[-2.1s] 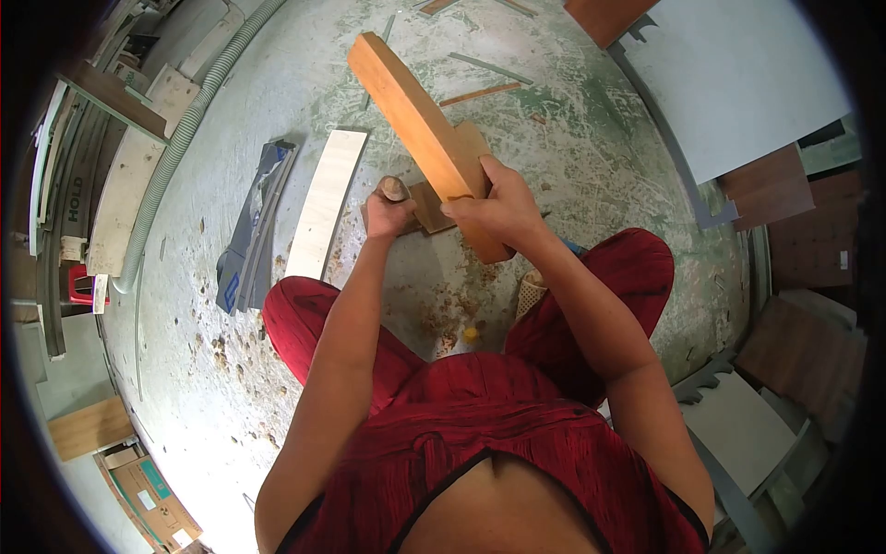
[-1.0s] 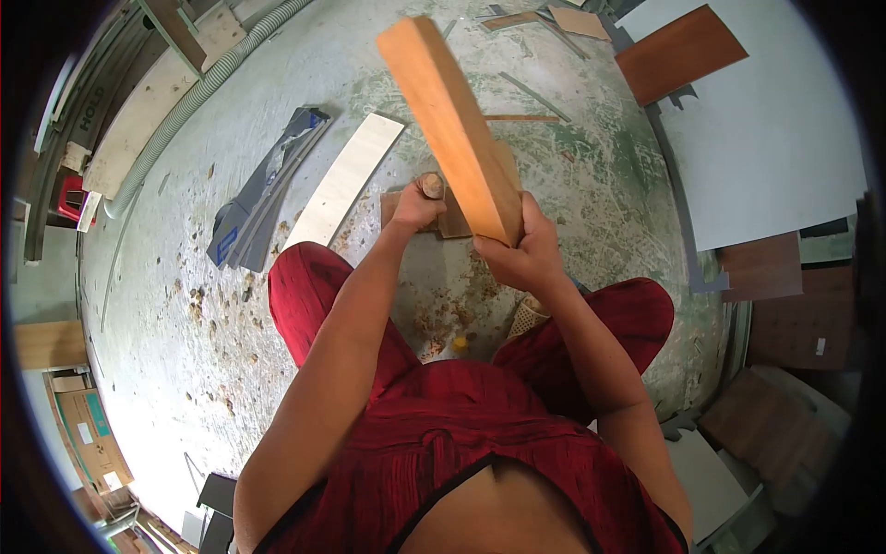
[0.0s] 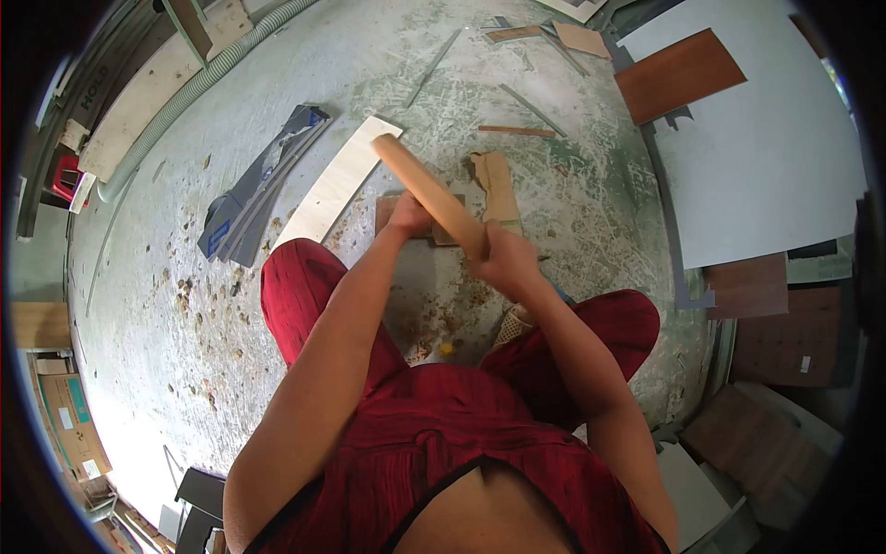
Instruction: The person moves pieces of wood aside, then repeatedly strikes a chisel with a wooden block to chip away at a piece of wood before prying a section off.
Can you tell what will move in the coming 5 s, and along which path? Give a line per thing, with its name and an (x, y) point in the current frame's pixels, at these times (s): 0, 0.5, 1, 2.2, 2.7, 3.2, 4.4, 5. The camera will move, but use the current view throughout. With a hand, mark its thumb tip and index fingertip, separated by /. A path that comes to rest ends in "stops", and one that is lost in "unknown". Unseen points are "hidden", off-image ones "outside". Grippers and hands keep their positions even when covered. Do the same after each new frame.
long orange wooden block: (435, 198) (441, 201) (517, 154) (456, 138) (439, 173) (478, 160) (430, 214) (445, 170)
wooden-handled chisel: (421, 195) (416, 192) (412, 190) (415, 195) (413, 197) (412, 192) hidden (395, 199)
left hand: (444, 208)/(445, 196) (450, 209)/(446, 196) (430, 196)/(420, 192) (435, 203)/(422, 200) (436, 202)/(425, 195) (432, 204)/(422, 196) (420, 198)/(419, 195) (413, 211)/(408, 200)
right hand: (466, 260)/(485, 227) (469, 263)/(486, 230) (509, 217)/(519, 192) (462, 238)/(485, 211) (457, 251)/(477, 218) (481, 227)/(491, 197) (451, 261)/(469, 227) (463, 248)/(481, 209)

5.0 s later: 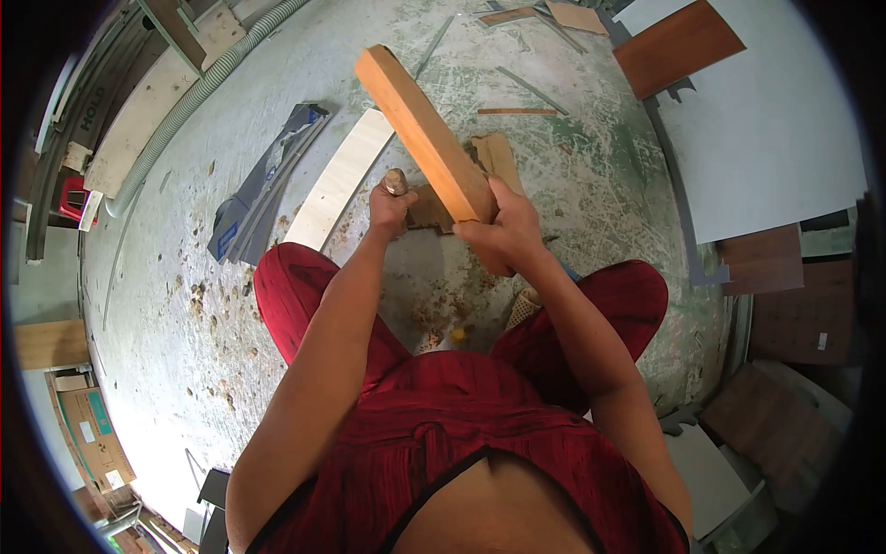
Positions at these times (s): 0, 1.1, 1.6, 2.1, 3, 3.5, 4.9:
long orange wooden block: (438, 152) (422, 159) (432, 149) (420, 144) (426, 191) (420, 166) (435, 155)
wooden-handled chisel: (396, 187) (373, 187) (405, 196) (397, 185) (397, 192) (402, 189) (385, 181)
left hand: (414, 198)/(408, 188) (396, 189)/(389, 186) (419, 204)/(413, 191) (416, 190)/(410, 181) (420, 192)/(417, 180) (421, 195)/(418, 184) (409, 186)/(398, 181)
right hand: (460, 229)/(477, 189) (448, 233)/(461, 197) (455, 229)/(472, 189) (450, 227)/(468, 180) (448, 238)/(467, 210) (444, 236)/(463, 205) (456, 223)/(474, 194)

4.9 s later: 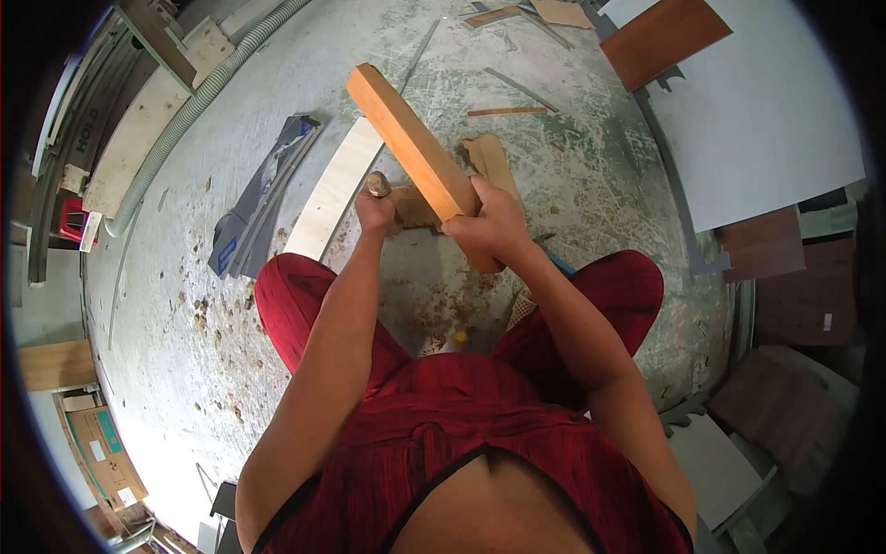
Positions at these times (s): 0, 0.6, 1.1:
long orange wooden block: (424, 161) (406, 177) (392, 162)
right hand: (448, 227)/(465, 197) (432, 232)/(449, 200) (426, 235)/(444, 201)

